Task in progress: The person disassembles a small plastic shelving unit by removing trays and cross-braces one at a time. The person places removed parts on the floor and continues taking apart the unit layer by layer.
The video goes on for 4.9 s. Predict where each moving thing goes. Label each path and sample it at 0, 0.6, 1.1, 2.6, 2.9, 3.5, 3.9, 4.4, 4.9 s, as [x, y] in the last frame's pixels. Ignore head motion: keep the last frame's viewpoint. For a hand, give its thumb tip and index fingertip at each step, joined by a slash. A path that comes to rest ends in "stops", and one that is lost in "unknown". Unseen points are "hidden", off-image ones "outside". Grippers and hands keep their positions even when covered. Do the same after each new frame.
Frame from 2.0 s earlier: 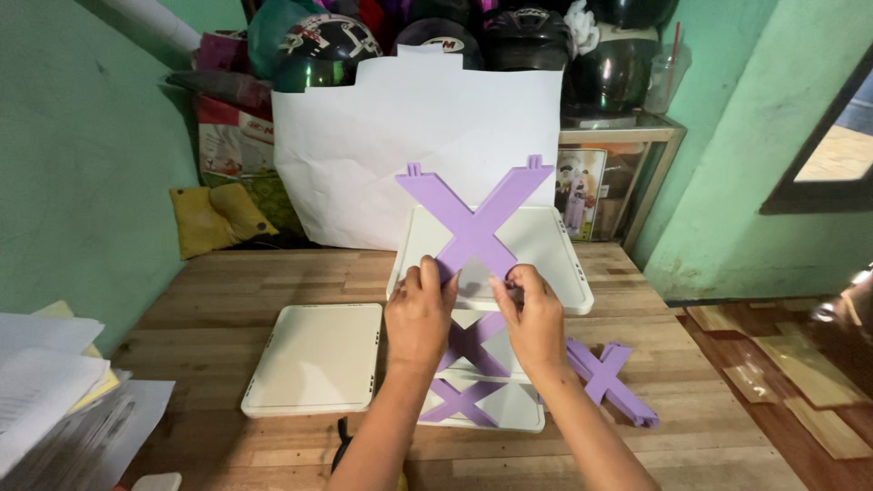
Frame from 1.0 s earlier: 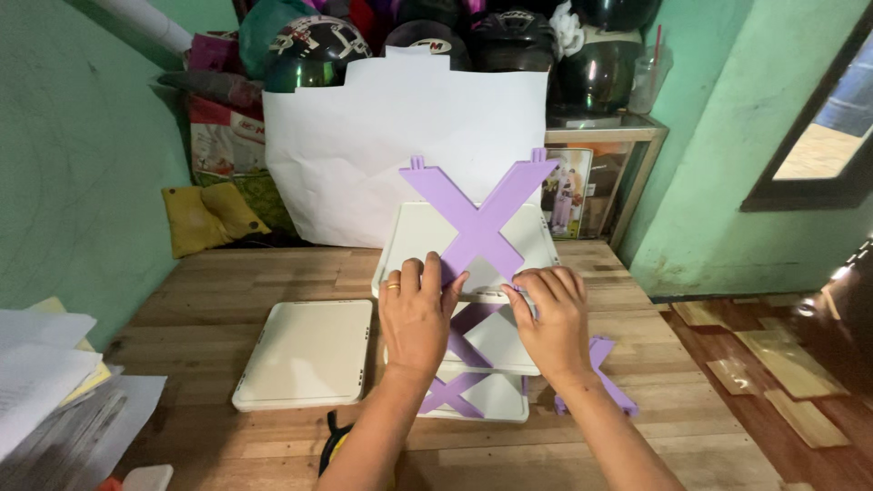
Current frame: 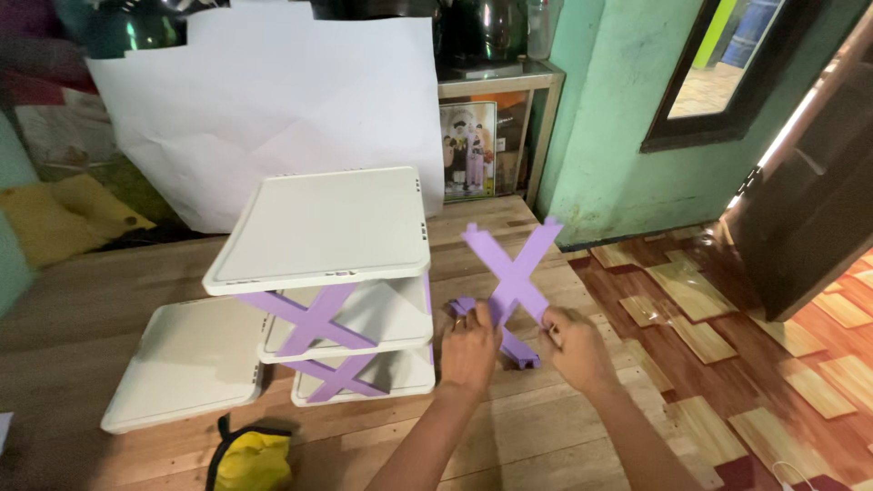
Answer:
purple X-shaped cross-brace: [514, 280] [495, 321] [496, 325] [489, 332] stops
left hand: [498, 323]/[479, 303] [491, 358]/[473, 343] [493, 356]/[470, 344] [229, 295]/[254, 286] [253, 280]/[290, 276] [266, 254]/[292, 261] [258, 248]/[286, 259] [256, 247]/[281, 262] [256, 247]/[279, 274]
right hand: [542, 333]/[544, 321] [524, 362]/[536, 340] [522, 366]/[539, 347] [359, 277]/[347, 277] [362, 267]/[352, 276] [355, 243]/[349, 255] [350, 239]/[352, 256] stops

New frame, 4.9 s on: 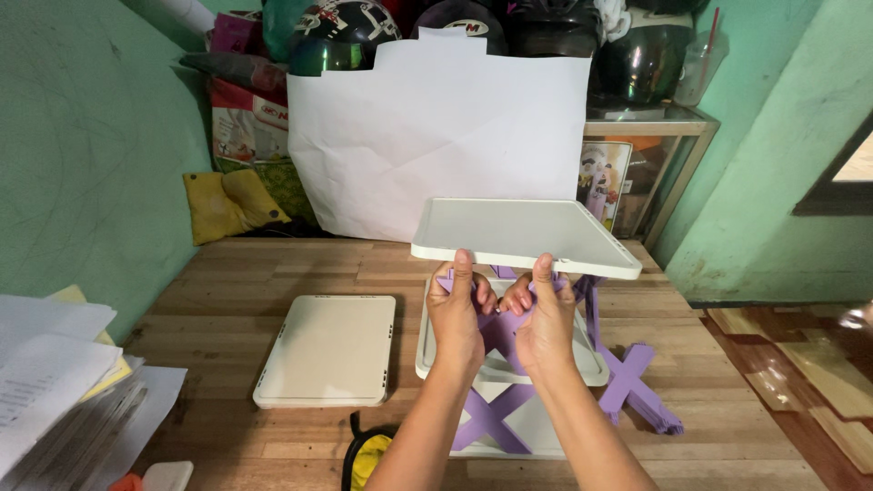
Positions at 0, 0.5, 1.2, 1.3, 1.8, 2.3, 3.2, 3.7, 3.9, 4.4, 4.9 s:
white and purple plastic shelving unit: [516, 301] [515, 302] [490, 310] [488, 311] [487, 307] [487, 309] [489, 304] [499, 306] [490, 302] stops
left hand: [458, 251]/[469, 279] [455, 256]/[474, 284] [416, 260]/[427, 276] [413, 260]/[425, 274] [413, 257]/[414, 268] [437, 274]/[406, 301] [487, 295]/[501, 309] [400, 270]/[435, 273] [393, 287]/[426, 271] [450, 279]/[476, 284] [461, 274]/[477, 288]
right hand: [545, 256]/[535, 278] [566, 260]/[532, 289] [533, 291]/[511, 288] [542, 292]/[514, 290] [603, 294]/[580, 317] [603, 293]/[585, 283] [579, 307]/[577, 292] [527, 339]/[527, 335] [509, 334]/[510, 330] [552, 291]/[534, 289] [551, 277]/[529, 289]

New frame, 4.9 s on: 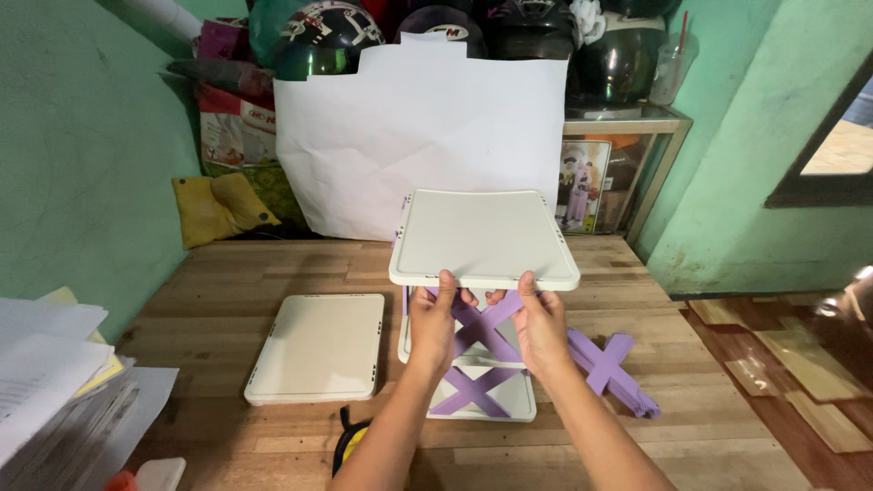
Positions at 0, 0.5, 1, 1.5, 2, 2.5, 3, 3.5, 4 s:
left hand: [446, 270]/[461, 284] [448, 261]/[457, 287] [444, 266]/[457, 291] [443, 271]/[453, 284] [464, 295]/[411, 282] [514, 335]/[465, 291] [467, 321]/[458, 279] [415, 294]/[405, 259] [420, 309]/[383, 272]
right hand: [528, 273]/[509, 284] [533, 262]/[522, 279] [531, 264]/[516, 284] [575, 268]/[540, 265] [575, 270]/[558, 268] [558, 275]/[545, 272] [516, 289]/[514, 289] [535, 297]/[552, 285] [544, 289]/[548, 277]

